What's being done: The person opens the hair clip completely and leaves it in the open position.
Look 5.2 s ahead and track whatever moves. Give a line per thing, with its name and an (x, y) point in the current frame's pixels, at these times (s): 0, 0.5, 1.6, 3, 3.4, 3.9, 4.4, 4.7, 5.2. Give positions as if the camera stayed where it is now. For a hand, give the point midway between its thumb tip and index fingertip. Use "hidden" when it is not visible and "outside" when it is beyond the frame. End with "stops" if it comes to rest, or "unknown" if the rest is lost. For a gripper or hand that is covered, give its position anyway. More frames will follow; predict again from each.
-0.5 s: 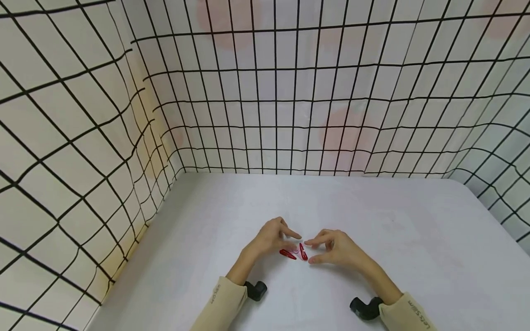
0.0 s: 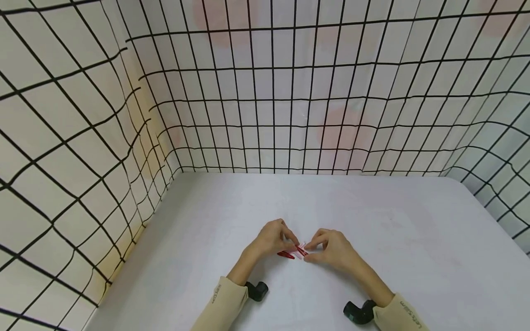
red snap hair clip: (302, 251) (301, 248) (304, 232) (302, 226) (302, 227) stops
left hand: (300, 246) (296, 246) (302, 232) (300, 227) (300, 227) (300, 228) (301, 229) (304, 236) (306, 239)
right hand: (307, 253) (309, 250) (316, 232) (312, 228) stops

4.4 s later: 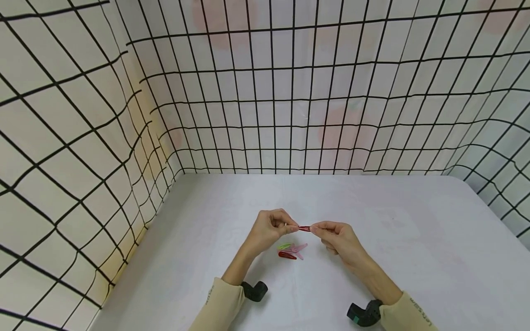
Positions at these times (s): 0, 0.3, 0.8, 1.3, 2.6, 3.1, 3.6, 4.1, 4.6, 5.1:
red snap hair clip: (305, 228) (308, 231) (307, 230) (302, 240) (295, 218) (296, 214) (295, 217) stops
left hand: (302, 229) (306, 237) (307, 240) (303, 234) (292, 218) (292, 212) (292, 216) (293, 217) (291, 217) (292, 240)
right hand: (314, 230) (315, 228) (313, 229) (309, 238) (307, 217) (307, 212) (307, 215) (308, 216) (309, 214) (314, 229)

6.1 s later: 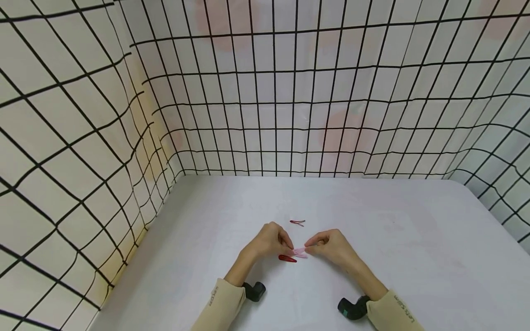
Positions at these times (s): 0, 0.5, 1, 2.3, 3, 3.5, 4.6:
pink snap hair clip: (299, 250) (299, 249) (298, 243) (297, 232) (297, 231) (296, 230) (299, 234)
left hand: (297, 251) (296, 248) (294, 241) (294, 230) stops
right hand: (309, 248) (309, 248) (307, 243) (306, 233) (307, 231) stops

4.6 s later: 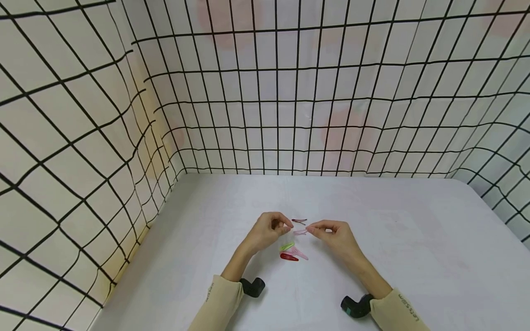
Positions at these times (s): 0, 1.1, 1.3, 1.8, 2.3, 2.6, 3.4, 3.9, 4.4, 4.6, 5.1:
left hand: (295, 229) (298, 231) (297, 230) (296, 228) (297, 228) (296, 227) (296, 221) (292, 221) (289, 237) (290, 244) (292, 252)
right hand: (311, 229) (312, 227) (312, 229) (313, 228) (312, 227) (311, 227) (310, 223) (310, 223) (312, 231) (312, 239) (304, 257)

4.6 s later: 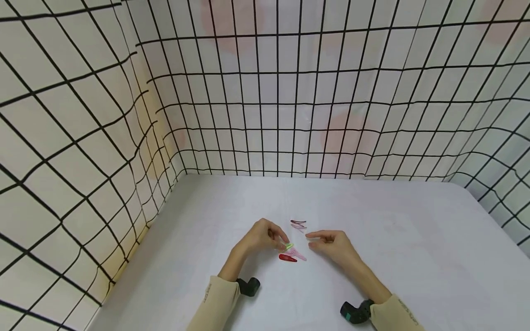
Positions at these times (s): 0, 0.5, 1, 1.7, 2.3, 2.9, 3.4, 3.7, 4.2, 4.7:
pink snap hair clip: (298, 255) (298, 254) (296, 254) (297, 255) (297, 250) (298, 239) (299, 233) (299, 234) stops
left hand: (289, 245) (291, 253) (293, 252) (297, 256) (294, 246) (297, 236) (298, 232) (297, 232) (297, 236) (300, 237)
right hand: (310, 240) (303, 258) (304, 255) (304, 255) (304, 252) (306, 240) (307, 236) (307, 237) (308, 242) (309, 242)

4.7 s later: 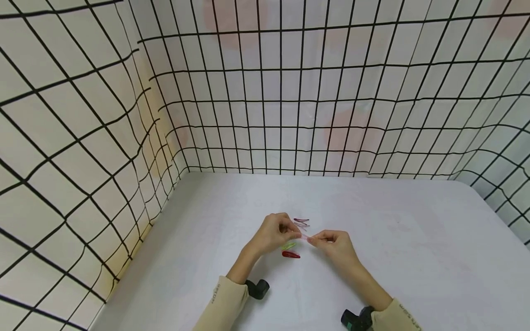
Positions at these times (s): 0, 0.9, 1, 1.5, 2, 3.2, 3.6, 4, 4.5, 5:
left hand: (303, 236) (302, 238) (302, 238) (302, 236) (299, 236) (296, 239) (297, 234) (298, 229) (298, 226) (298, 225)
right hand: (312, 240) (309, 242) (310, 241) (311, 238) (309, 239) (312, 239) (312, 236) (313, 231) (312, 229) (313, 227)

